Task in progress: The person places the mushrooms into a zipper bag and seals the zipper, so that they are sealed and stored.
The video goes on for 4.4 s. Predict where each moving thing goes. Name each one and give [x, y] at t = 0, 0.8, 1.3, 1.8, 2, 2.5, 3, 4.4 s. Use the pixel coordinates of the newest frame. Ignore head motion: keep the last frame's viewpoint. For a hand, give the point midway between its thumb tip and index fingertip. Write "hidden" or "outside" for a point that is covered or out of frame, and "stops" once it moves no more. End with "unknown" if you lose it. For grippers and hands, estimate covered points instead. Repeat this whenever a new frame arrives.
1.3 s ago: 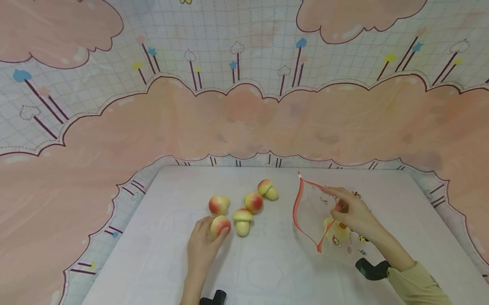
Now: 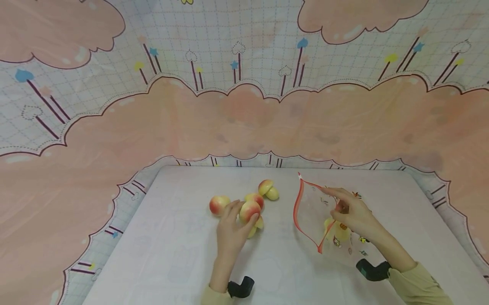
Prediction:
red and yellow toy mushroom: [250, 212] [278, 208] [291, 206] [305, 210] [308, 211] [314, 216] [316, 221] [337, 232]
left hand: [246, 209] [276, 206] [289, 204] [303, 209] [305, 210] [312, 216] [314, 218] [306, 213]

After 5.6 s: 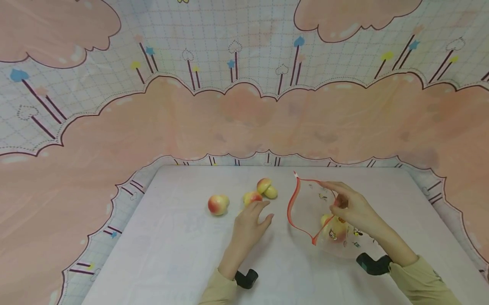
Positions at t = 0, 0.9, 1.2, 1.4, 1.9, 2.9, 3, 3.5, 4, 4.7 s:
red and yellow toy mushroom: hidden [249, 218] [249, 219] [249, 219] [249, 219] [251, 216] [253, 215] [259, 210] [265, 208] [274, 204]
left hand: [266, 209] [248, 210] [247, 213] [248, 214] [247, 214] [249, 211] [250, 211] [257, 206] [263, 204] [273, 200]

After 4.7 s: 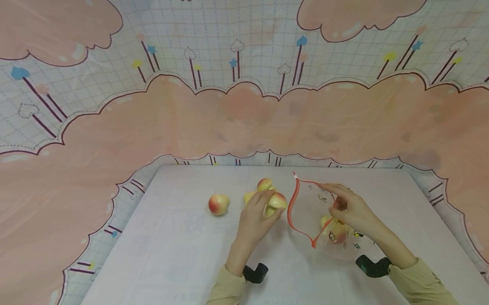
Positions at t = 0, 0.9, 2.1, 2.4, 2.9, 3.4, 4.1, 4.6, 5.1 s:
red and yellow toy mushroom: [275, 204] [293, 204] [312, 211] [312, 211] [312, 220] [317, 220] stops
left hand: [274, 200] [295, 202] [312, 210] [312, 209] [311, 208] [305, 208] [274, 210] [254, 208] [247, 201]

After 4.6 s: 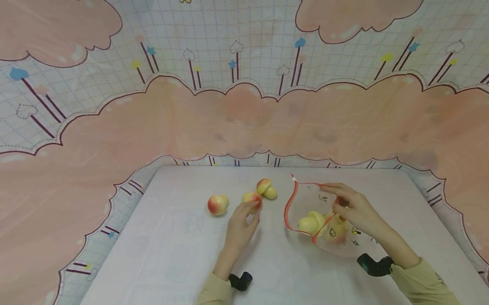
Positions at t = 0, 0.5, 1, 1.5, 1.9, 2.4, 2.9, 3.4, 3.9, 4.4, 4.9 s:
red and yellow toy mushroom: [253, 199] [253, 199] [254, 201] [254, 201] [254, 201] [254, 202] [255, 200] [257, 199] [261, 198] [266, 194] [276, 194]
left hand: [253, 208] [247, 202] [249, 197] [252, 198] [251, 199] [251, 199] [251, 197] [254, 196] [257, 196] [263, 191] [273, 191]
right hand: [320, 198] [321, 196] [322, 196] [321, 195] [324, 194] [326, 192] [328, 189] stops

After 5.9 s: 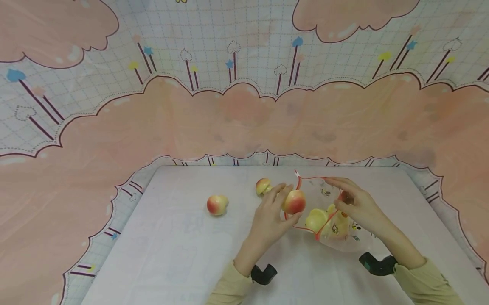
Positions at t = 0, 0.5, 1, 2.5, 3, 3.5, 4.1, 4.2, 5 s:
red and yellow toy mushroom: [294, 202] [303, 208] [308, 213] [299, 216] [305, 219] [310, 222] stops
left hand: [292, 200] [301, 206] [306, 210] [294, 210] [292, 219] [297, 224] [295, 222] [292, 221] [273, 205]

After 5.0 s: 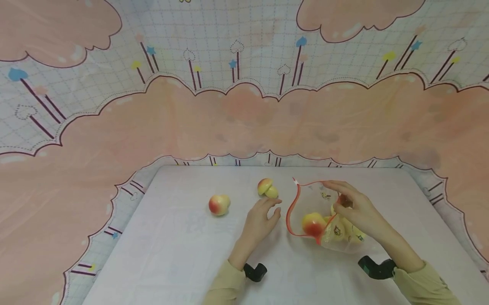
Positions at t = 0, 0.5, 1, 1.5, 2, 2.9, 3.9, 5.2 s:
left hand: [275, 205] [265, 198] [260, 195] [257, 189] [260, 184] [261, 183] [260, 186] [261, 191]

